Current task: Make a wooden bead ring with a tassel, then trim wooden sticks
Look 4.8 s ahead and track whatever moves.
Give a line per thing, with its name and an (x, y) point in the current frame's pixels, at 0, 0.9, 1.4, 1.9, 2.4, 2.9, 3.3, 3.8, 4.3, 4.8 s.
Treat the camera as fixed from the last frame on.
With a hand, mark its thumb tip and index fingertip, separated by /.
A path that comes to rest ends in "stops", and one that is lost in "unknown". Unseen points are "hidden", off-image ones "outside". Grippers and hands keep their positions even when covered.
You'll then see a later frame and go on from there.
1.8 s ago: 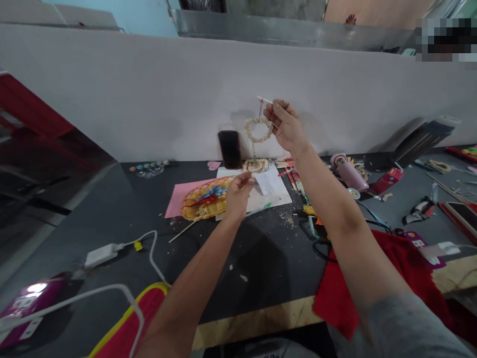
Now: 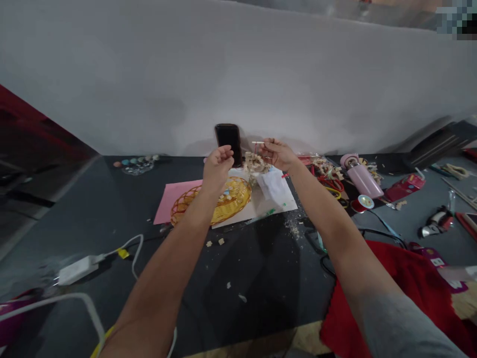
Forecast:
wooden bead ring hanging ornament: (255, 162) (257, 162) (260, 162) (264, 161) (266, 161) (266, 162) (259, 163) stops
left hand: (234, 159)/(231, 148) (235, 165)/(236, 158) (246, 168)/(249, 161) (260, 166)/(266, 156) (265, 168)/(266, 155) (266, 166)/(258, 155) (254, 154)/(250, 149) (225, 155)/(226, 144) (249, 245)/(257, 240) (273, 267)/(275, 270)
right hand: (263, 142)/(266, 142) (272, 147)/(277, 146) (277, 153)/(281, 151) (278, 153)/(282, 152) (279, 153)/(282, 151) (273, 152)/(275, 150) (271, 152)/(271, 150) (277, 145)/(278, 145) (279, 223)/(275, 218) (281, 266)/(276, 257)

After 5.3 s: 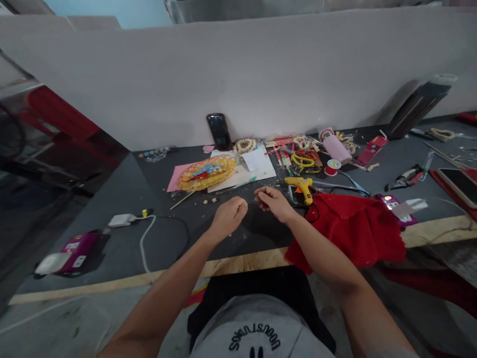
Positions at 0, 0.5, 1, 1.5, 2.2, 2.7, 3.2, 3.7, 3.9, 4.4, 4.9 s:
yellow hot glue gun: (301, 185) (301, 185) (301, 185) (301, 185) (301, 185) (301, 185) (301, 185) (302, 181) (318, 173) (300, 171) (320, 166)
clear plastic wrapper with green end: hidden hidden hidden hidden hidden hidden (280, 185) (280, 185) (280, 185) (287, 179) (246, 188)
left hand: (244, 204)/(244, 213) (191, 197)/(201, 195) (204, 205)/(207, 201) (195, 196)/(197, 195) (192, 183)/(200, 179) (175, 184)/(182, 187) (235, 209)/(234, 217) (249, 217)/(255, 210) (258, 222)/(265, 222) (293, 188)/(295, 185) (244, 171)/(243, 174)
right hand: (256, 193)/(256, 194) (259, 194)/(259, 193) (243, 212)/(241, 210) (215, 204)/(211, 200) (209, 172)/(210, 167) (246, 186)/(241, 178) (327, 199)/(327, 196) (306, 191)/(311, 193) (320, 180)/(318, 187) (307, 186)/(307, 181) (318, 186)/(320, 179)

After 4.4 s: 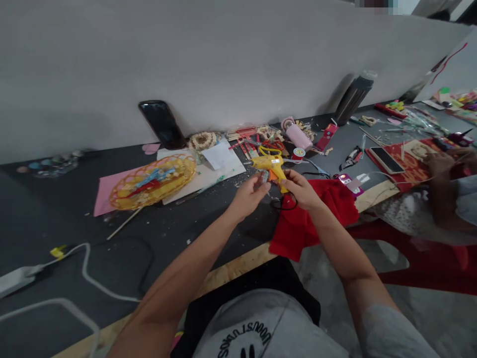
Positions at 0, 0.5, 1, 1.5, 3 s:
yellow hot glue gun: (271, 165) (290, 158) (331, 117) (342, 108) (301, 179)
red felt cloth: (309, 217) (309, 217) (309, 217) (319, 215) (280, 235)
clear plastic wrapper with green end: (264, 178) (216, 194) (238, 201) (304, 194) (222, 220)
left hand: (268, 183)/(269, 180) (209, 173)/(208, 176) (243, 182)/(240, 190) (294, 209)/(299, 208) (224, 205)/(220, 192)
right hand: (281, 180)/(280, 174) (292, 178)/(291, 171) (337, 144)/(330, 132) (343, 131)/(338, 120) (311, 137)/(308, 137)

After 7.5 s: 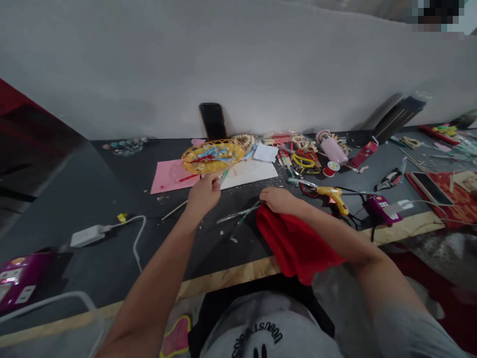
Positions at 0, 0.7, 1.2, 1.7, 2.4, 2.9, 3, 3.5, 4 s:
clear plastic wrapper with green end: (222, 178) (246, 181) (231, 178) (232, 176) (235, 177) (240, 185) (242, 184) (249, 182) (250, 176)
clear plastic wrapper with green end: (300, 182) (295, 181) (282, 149) (290, 149) hidden hidden hidden hidden hidden
left hand: (218, 182)/(220, 183) (243, 185)/(244, 193) (232, 181)/(234, 186) (237, 181)/(234, 184) (241, 179)/(240, 183) (242, 183)/(237, 191) (243, 187)/(239, 193) (244, 181)/(245, 181) (259, 182)/(256, 180)
right hand: (267, 203)/(263, 206) (300, 182)/(299, 179) (287, 147)/(286, 148) (286, 163)/(288, 160) (240, 185)/(238, 183) (246, 183)/(245, 185) (246, 187)/(241, 183) (254, 179)/(253, 190) (257, 184)/(246, 178)

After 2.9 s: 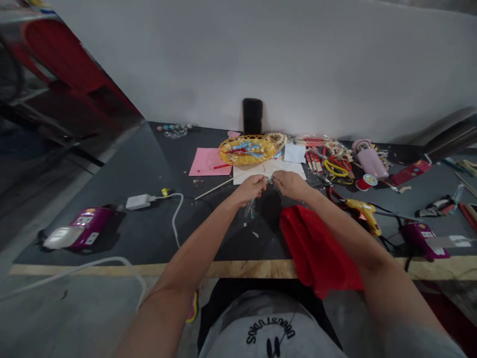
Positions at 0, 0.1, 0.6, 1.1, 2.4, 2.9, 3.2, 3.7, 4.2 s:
clear plastic wrapper with green end: (267, 181) (269, 180) (276, 180) (278, 174) (282, 179) (278, 179) (272, 180) (267, 180) (258, 178)
left hand: (272, 180)/(267, 187) (273, 183)/(268, 189) (275, 178)/(274, 178) (290, 181)/(286, 179) (288, 182)/(284, 179) (288, 184)/(283, 181) (280, 185)/(272, 180) (270, 185)/(266, 177) (259, 178)/(256, 182)
right hand: (275, 181)/(273, 182) (275, 184)/(270, 179) (287, 178)/(283, 188) (286, 183)/(276, 175) (291, 182)/(291, 175) (290, 179)/(297, 175) (281, 182)/(281, 183) (273, 186)/(266, 184) (262, 184)/(260, 185)

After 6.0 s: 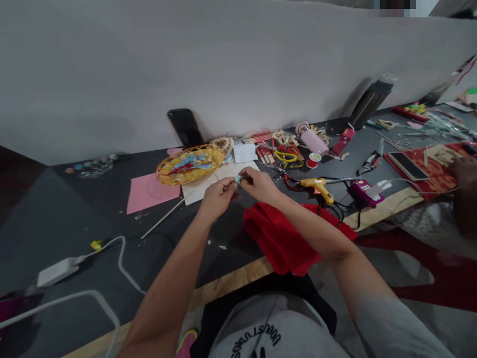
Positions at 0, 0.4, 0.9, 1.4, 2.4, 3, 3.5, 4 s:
clear plastic wrapper with green end: (238, 179) (239, 183) (234, 180) (239, 181) (243, 186) (245, 185) (195, 174) (152, 196)
yellow-handled scissors: (285, 156) (285, 156) (285, 156) (285, 156) (285, 156) (285, 156) (279, 155) (286, 126)
left hand: (238, 185)/(241, 184) (235, 184)/(234, 184) (237, 185)/(229, 185) (234, 184)/(230, 178) (238, 195)/(239, 185) (246, 186)/(246, 182) (197, 180)/(191, 175) (154, 199)/(151, 197)
right hand: (242, 180)/(238, 177) (240, 195)/(240, 195) (241, 188)/(241, 192) (241, 190)/(241, 194) (247, 193)/(245, 191) (250, 187)/(248, 185) (282, 153)/(280, 148) (289, 133)/(291, 125)

